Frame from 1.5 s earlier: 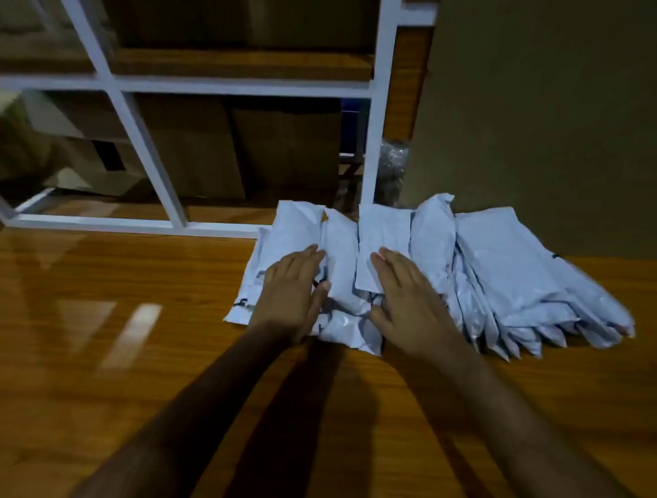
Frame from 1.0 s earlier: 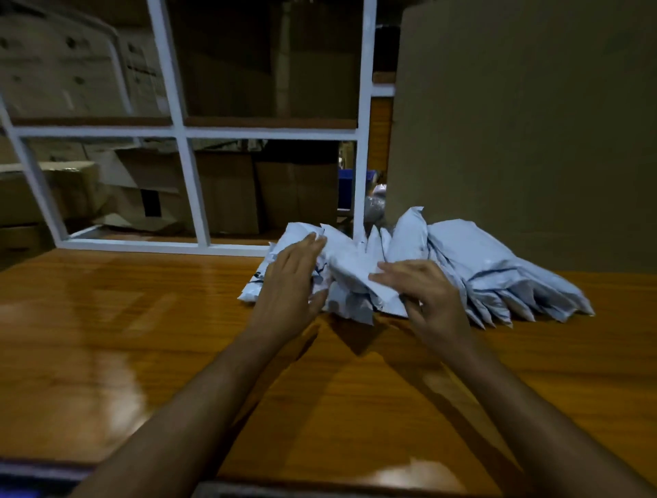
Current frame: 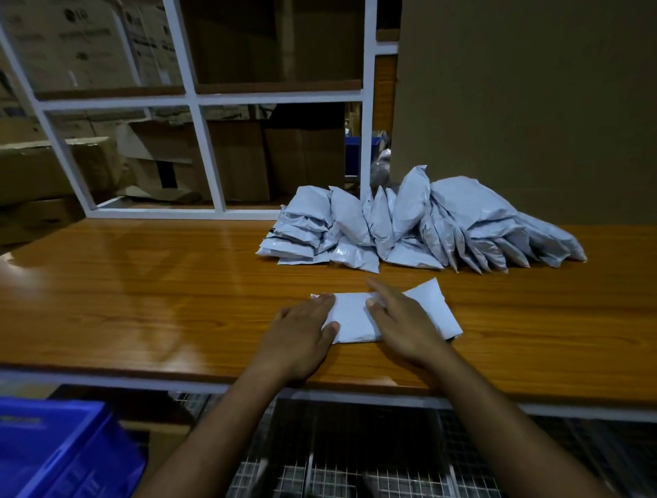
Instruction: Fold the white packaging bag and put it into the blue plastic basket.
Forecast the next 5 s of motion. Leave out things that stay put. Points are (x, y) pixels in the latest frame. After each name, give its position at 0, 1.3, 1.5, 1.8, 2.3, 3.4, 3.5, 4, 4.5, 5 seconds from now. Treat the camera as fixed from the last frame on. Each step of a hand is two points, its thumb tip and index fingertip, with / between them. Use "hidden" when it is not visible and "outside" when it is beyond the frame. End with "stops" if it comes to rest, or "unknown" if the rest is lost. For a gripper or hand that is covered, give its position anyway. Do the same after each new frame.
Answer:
left hand: (336, 318)/(334, 289) (331, 315)/(324, 287) (342, 299)/(337, 275) (351, 314)/(346, 286) (364, 301)/(358, 282) (403, 307)/(400, 282) (407, 308)/(404, 286) (398, 303)/(389, 280) (356, 306)/(347, 281) (342, 302)/(339, 281)
right hand: (365, 297)/(365, 276) (358, 316)/(360, 285) (363, 309)/(364, 284) (395, 292)/(388, 282) (389, 303)/(390, 282) (421, 306)/(427, 279) (424, 305)/(428, 279) (421, 280)/(419, 269) (393, 300)/(401, 270) (367, 306)/(366, 282)

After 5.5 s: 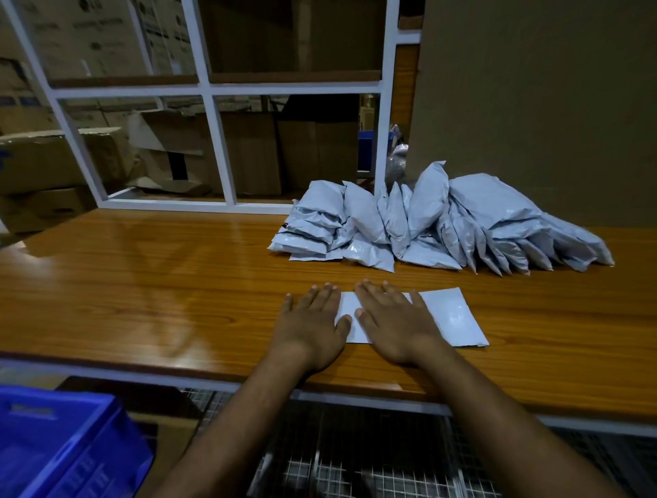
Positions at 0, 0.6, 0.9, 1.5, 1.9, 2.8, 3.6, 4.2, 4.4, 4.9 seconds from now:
white packaging bag: (398, 317) (400, 326) (402, 318) (389, 309) (393, 308) (396, 308) (393, 307) stops
left hand: (347, 310)/(337, 282) (344, 319)/(339, 278) (347, 311)/(348, 265) (347, 299)/(346, 289) (347, 294)/(353, 282) (369, 299)/(365, 279) (376, 296)/(365, 279) (350, 300)/(345, 278) (350, 301)/(344, 278) (355, 302)/(338, 277)
right hand: (357, 306)/(356, 281) (427, 323)/(438, 279) (434, 319)/(439, 276) (381, 302)/(379, 291) (363, 307)/(364, 283) (391, 291)/(392, 273) (410, 297)/(414, 279) (377, 297)/(382, 279) (403, 295)/(409, 279) (423, 292)/(429, 277)

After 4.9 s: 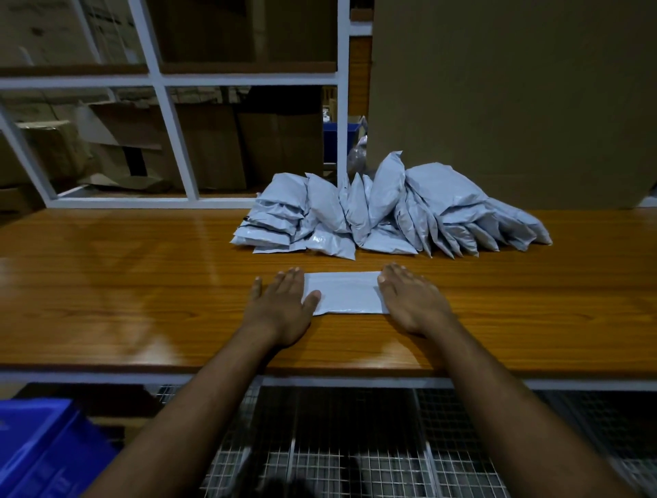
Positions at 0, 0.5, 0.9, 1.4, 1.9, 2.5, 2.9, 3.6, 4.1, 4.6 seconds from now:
white packaging bag: (349, 293) (282, 327) (92, 369) outside outside outside outside hidden hidden hidden
left hand: (316, 289)/(300, 267) (305, 363)/(296, 301) (60, 407)/(96, 353) outside outside outside outside outside (307, 283)/(306, 261) (300, 274)/(297, 250)
right hand: (380, 277)/(387, 262) (334, 294)/(332, 288) (156, 320)/(150, 299) outside outside outside outside (41, 436)/(48, 394) (373, 261)/(374, 258) (384, 257)/(383, 251)

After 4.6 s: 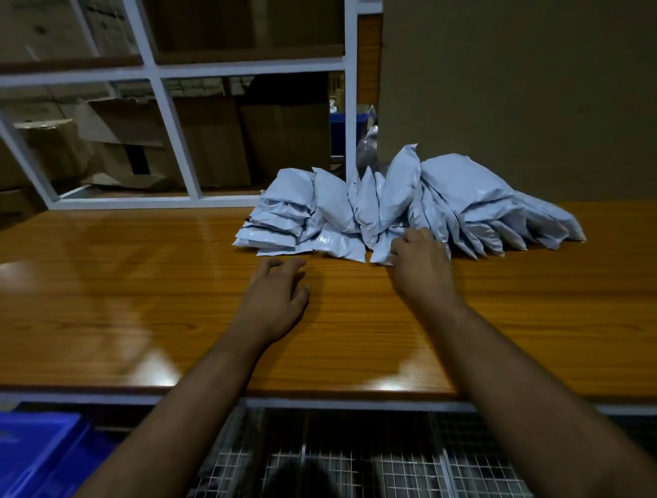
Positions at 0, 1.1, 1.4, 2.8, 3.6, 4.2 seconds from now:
white packaging bag: (398, 244) (357, 300) (361, 295) (358, 307) (354, 308) (360, 309)
left hand: (307, 281)/(304, 253) (303, 303)/(328, 285) (310, 289)/(315, 270) (300, 304)/(304, 283) (291, 301)/(304, 277) (332, 294)/(328, 281)
right hand: (399, 259)/(398, 253) (367, 277)/(361, 265) (339, 284)/(343, 264) (340, 278)/(344, 275) (350, 281)/(350, 257) (376, 285)/(375, 277)

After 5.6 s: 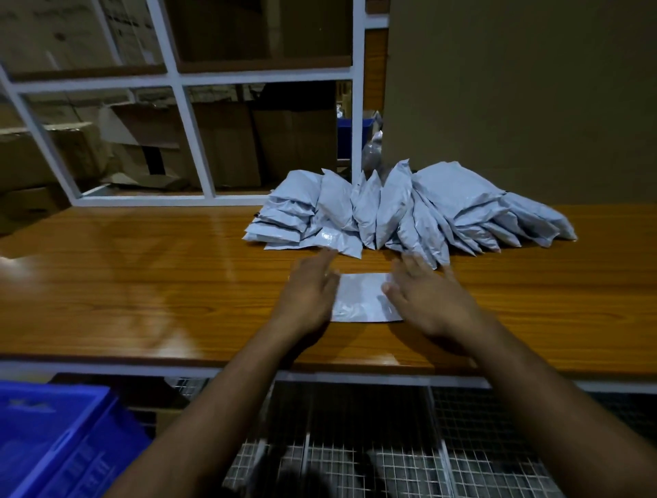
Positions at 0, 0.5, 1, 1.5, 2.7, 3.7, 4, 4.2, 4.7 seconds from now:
white packaging bag: (366, 297) (356, 298) (352, 300) (360, 305) (364, 311) (358, 314) stops
left hand: (337, 267)/(338, 243) (308, 285)/(308, 272) (309, 285)/(305, 269) (315, 287)/(289, 249) (324, 308)/(323, 295) (290, 305)/(289, 281) (290, 312)/(288, 291) (280, 313)/(280, 287) (291, 308)/(293, 282)
right hand: (386, 283)/(395, 256) (329, 288)/(334, 274) (390, 284)/(394, 266) (391, 301)/(403, 278) (352, 307)/(352, 281) (313, 310)/(327, 308) (307, 304)/(313, 289) (295, 304)/(288, 286) (325, 302)/(325, 282)

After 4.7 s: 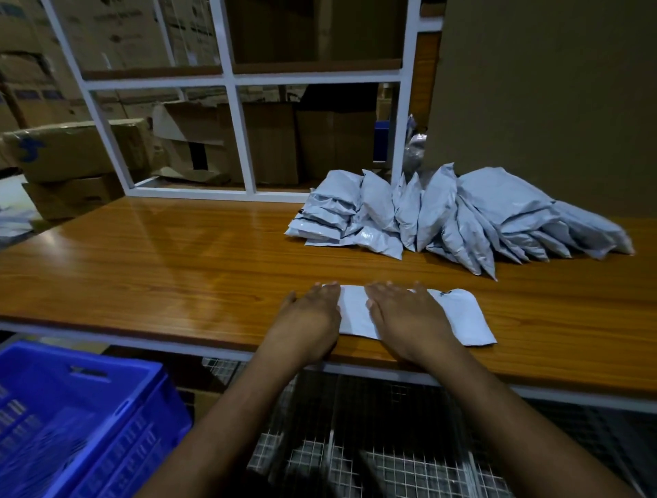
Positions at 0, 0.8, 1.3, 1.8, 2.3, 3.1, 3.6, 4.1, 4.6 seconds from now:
white packaging bag: (398, 313) (400, 316) (404, 314) (392, 313) (390, 312) outside outside outside outside
left hand: (336, 302)/(337, 278) (387, 298)/(380, 295) (368, 281)/(365, 262) (356, 298)/(354, 277) (359, 299)/(323, 266) outside outside outside outside
right hand: (370, 299)/(368, 280) (411, 302)/(416, 277) (431, 293)/(451, 266) (378, 297)/(381, 274) (433, 296)/(438, 277) (73, 422)/(87, 376) outside outside outside

